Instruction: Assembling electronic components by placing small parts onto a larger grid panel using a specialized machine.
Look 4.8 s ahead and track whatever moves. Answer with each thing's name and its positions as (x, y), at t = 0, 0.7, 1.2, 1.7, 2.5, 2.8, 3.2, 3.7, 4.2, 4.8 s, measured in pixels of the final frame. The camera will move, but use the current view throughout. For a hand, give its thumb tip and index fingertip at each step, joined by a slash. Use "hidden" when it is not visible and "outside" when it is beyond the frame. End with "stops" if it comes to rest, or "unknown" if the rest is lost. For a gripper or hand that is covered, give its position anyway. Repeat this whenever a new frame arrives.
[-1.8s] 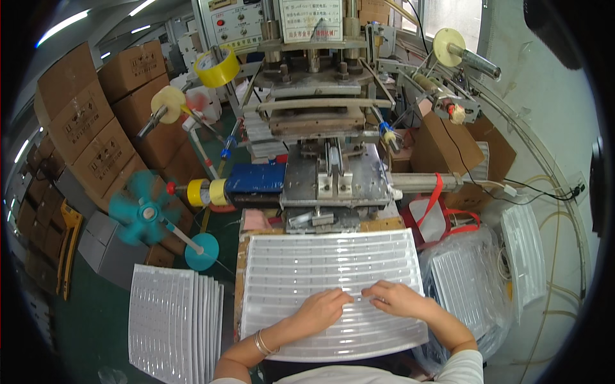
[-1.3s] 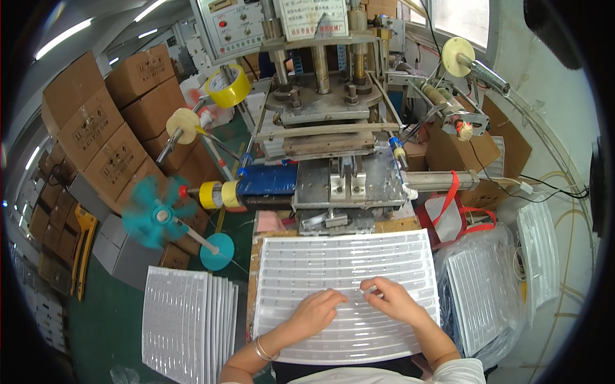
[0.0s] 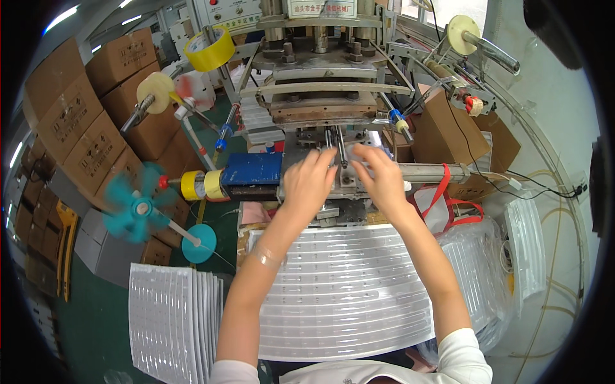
small clear plastic tube: (327, 159) (395, 273) (409, 279) hidden hidden hidden hidden hidden hidden hidden
small clear plastic tube: (354, 154) (341, 145) hidden hidden (326, 226) (379, 261) hidden hidden hidden hidden
small clear plastic tube: hidden hidden (419, 269) (420, 222) (341, 143) (341, 145) (341, 145) hidden hidden (302, 226)
small clear plastic tube: hidden hidden hidden hidden hidden hidden hidden hidden (366, 229) (340, 145)
left hand: (337, 174)/(332, 161) (391, 284)/(393, 274) (400, 295)/(406, 287) (344, 260)/(351, 247) (330, 233)/(327, 214) (386, 268)/(381, 256) (414, 295)/(422, 281) (376, 362)/(379, 351) (311, 210)/(304, 190) (303, 234)/(300, 215)
right hand: (356, 165)/(357, 152) (417, 219)/(415, 207) (424, 275)/(421, 269) (420, 230)/(421, 221) (341, 158)/(343, 141) (406, 199)/(406, 187) (435, 239)/(434, 234) (281, 310)/(265, 304) (363, 240)/(362, 228) (344, 154)/(344, 144)

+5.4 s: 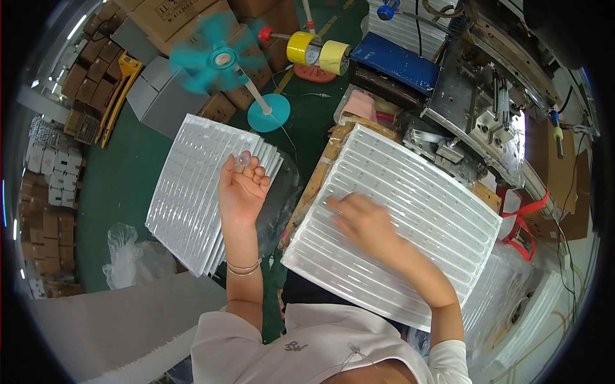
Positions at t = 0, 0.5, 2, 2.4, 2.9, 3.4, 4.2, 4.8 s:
small clear plastic tube: (243, 160) (265, 179) (282, 203) (304, 196) (300, 210) hidden hidden hidden
small clear plastic tube: (502, 101) (502, 101) (502, 101) (502, 101) hidden hidden (388, 138) (330, 220)
small clear plastic tube: hidden hidden hidden (315, 212) (389, 225) (467, 164) (494, 98) (498, 107)
left hand: (228, 158)/(244, 156) (253, 170)/(264, 168) (268, 191)/(279, 189) (287, 183)/(300, 181) (290, 204)/(297, 200) (402, 185)/(411, 168) (380, 150)/(384, 128) (317, 224)/(324, 216)
right hand: (342, 220)/(336, 204) (315, 231)/(304, 218) (313, 225)/(306, 218) (322, 228)/(317, 215) (392, 237)/(390, 220) (473, 184)/(478, 167) (494, 109)/(506, 98) (356, 240)/(347, 229)

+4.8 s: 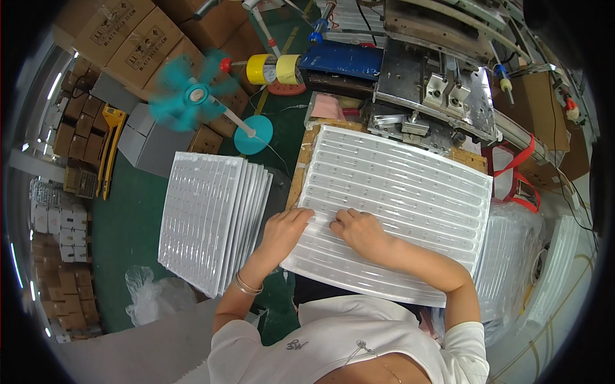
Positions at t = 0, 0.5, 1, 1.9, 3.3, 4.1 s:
small clear plastic tube: (313, 217) (330, 222) (347, 227) stops
small clear plastic tube: (451, 69) (451, 69) (451, 69) (340, 148) (366, 233) (366, 233)
small clear plastic tube: (335, 223) (411, 193) (460, 163) (451, 61) (410, 51) (377, 155)
small clear plastic tube: hidden hidden hidden hidden (469, 145) (453, 65)
left hand: (306, 225)/(311, 216) (326, 232)/(337, 219) (304, 218)/(311, 208) (350, 156)/(345, 141) (387, 140)/(394, 124) (377, 167)/(383, 145)
right hand: (347, 232)/(335, 224) (400, 197)/(402, 186) (451, 168)/(451, 158) (450, 75)/(457, 58) (468, 159)/(471, 144) (453, 83)/(462, 69)

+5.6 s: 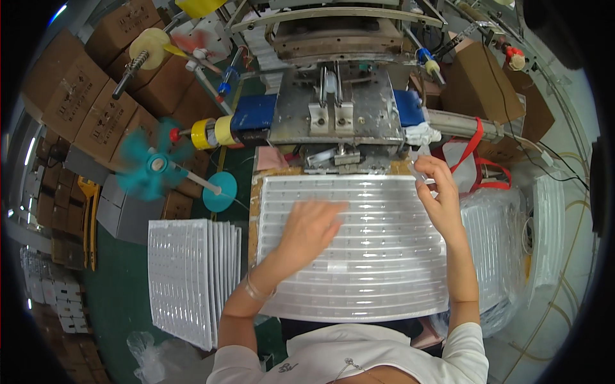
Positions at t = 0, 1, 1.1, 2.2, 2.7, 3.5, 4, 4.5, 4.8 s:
small clear plastic tube: (330, 82) (413, 339) (416, 375) (359, 266) (359, 266) hidden hidden hidden hidden
small clear plastic tube: (420, 173) (362, 84) (362, 84) (362, 84) (338, 139) (353, 264) (377, 267) stops
small clear plastic tube: hidden hidden hidden (400, 159) (362, 84) (362, 88) (346, 85) (330, 82) (351, 157)
small clear plastic tube: hidden hidden hidden hidden hidden (371, 260) (421, 169) (395, 120) (361, 84)
left hand: (338, 224)/(343, 205) (382, 314)/(399, 301) outside (320, 168)/(319, 154) (345, 150)/(343, 129) (334, 270)/(342, 260) (326, 238)/(330, 224) (346, 112)/(337, 93) (358, 171)/(355, 146)
right hand: (417, 182)/(416, 169) (388, 152)/(400, 129) (380, 210)/(379, 192) (404, 173)/(405, 157) (364, 94)/(367, 82) (381, 269)/(369, 262) (407, 186)/(407, 173) (395, 133)/(398, 118) (364, 96)/(365, 84)

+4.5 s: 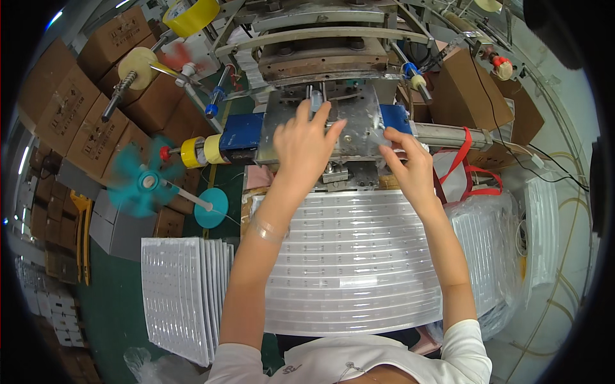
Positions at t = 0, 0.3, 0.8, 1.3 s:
small clear plastic tube: (316, 100) (337, 176) (304, 365) (359, 272)
small clear plastic tube: (381, 137) (346, 101) stops
left hand: (332, 130)/(323, 111) (344, 192)/(340, 168) outside (349, 285)/(354, 274)
right hand: (381, 150)/(384, 135) (350, 113)/(350, 101) (396, 182)/(400, 162) (384, 282)/(377, 278)

